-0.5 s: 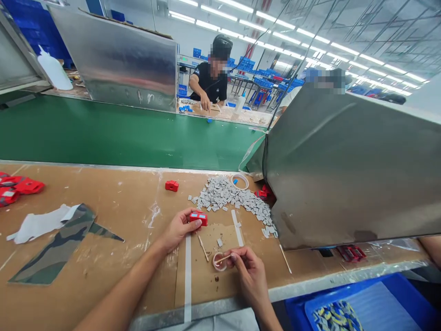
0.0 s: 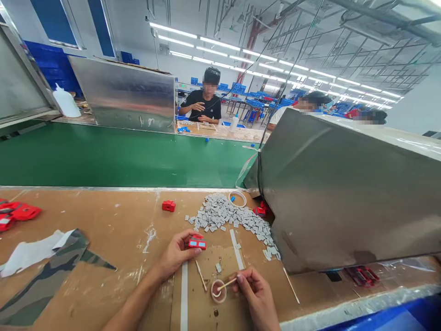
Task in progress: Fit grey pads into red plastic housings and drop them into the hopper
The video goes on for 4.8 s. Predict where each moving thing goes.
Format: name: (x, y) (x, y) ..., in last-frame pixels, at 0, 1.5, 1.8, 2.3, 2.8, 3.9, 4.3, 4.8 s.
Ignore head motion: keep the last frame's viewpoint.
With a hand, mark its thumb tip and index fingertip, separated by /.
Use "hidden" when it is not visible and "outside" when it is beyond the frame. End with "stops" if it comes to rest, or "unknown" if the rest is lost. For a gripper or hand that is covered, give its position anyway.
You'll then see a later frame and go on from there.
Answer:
wooden glue stick: (229, 282) (208, 234) (209, 236) (229, 255) (225, 285) stops
small grey pad: hidden hidden hidden hidden hidden (217, 225) (210, 237) (207, 242)
right hand: (239, 272)/(235, 280) (214, 233)/(213, 235) (213, 233)/(213, 236) (237, 249)/(237, 256) (225, 253)/(221, 243) (217, 225)/(215, 226) (209, 236)/(209, 236) (207, 241)/(208, 245)

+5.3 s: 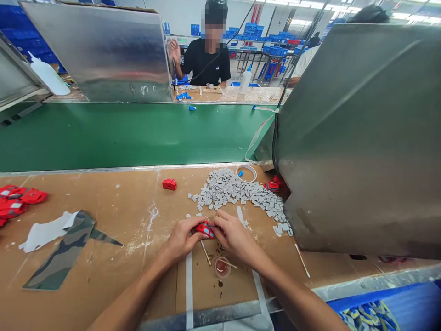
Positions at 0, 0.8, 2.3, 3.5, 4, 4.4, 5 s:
right hand: (212, 225)/(210, 233) (209, 221)/(208, 224) (203, 221)/(207, 226) (204, 228)/(209, 232) (206, 226)/(204, 229) (208, 230)/(207, 234) (207, 231)/(206, 233)

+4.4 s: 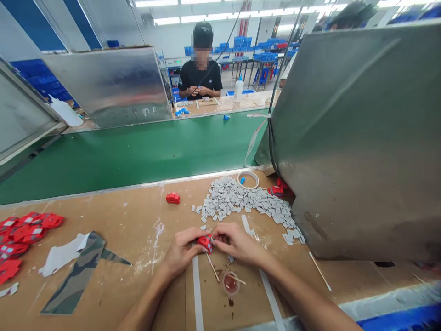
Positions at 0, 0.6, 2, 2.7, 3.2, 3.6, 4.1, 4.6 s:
red plastic housing: (205, 243) (204, 244) (207, 232) (208, 232) (208, 231) (210, 234) (205, 230) (205, 234)
left hand: (206, 248)/(210, 237) (208, 251)/(208, 236) (204, 234)/(204, 235) (204, 236)/(203, 238) (204, 234)/(205, 236) (203, 238)/(203, 242) (205, 237)/(206, 222) (208, 239)/(210, 226)
right hand: (213, 243)/(212, 247) (212, 244)/(211, 246) (208, 236)/(204, 229) (210, 239)/(206, 232) (209, 236)/(206, 229) (209, 241)/(204, 232) (209, 235)/(207, 226) (213, 235)/(209, 237)

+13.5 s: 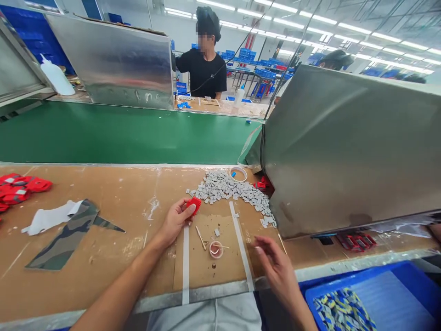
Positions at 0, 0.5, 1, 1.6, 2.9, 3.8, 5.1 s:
red plastic housing: (194, 205) (203, 218) stops
wooden glue stick: (221, 246) (222, 245) (222, 242) (224, 242) (213, 213) (214, 213) (223, 251)
left hand: (198, 205)/(197, 205) (208, 225)/(206, 214) (209, 226)/(206, 217) (208, 225)/(208, 216) (204, 223)/(202, 224) (205, 222)/(202, 223) (206, 222)/(206, 221)
right hand: (258, 248)/(254, 239) (223, 246)/(218, 247) (225, 243)/(221, 245) (232, 239)/(230, 243) (216, 212)/(215, 213) (221, 212)/(220, 214) (231, 197)/(228, 196)

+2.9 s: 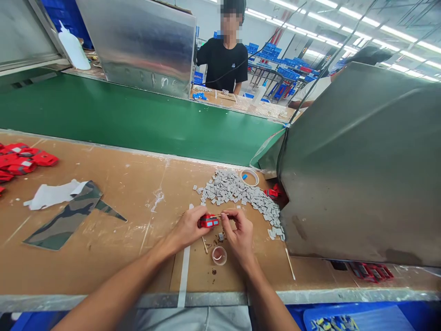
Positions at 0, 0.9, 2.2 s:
wooden glue stick: (218, 215) (220, 216) (226, 257)
right hand: (223, 215)/(222, 216) (230, 217)/(228, 219) (240, 200)/(236, 199)

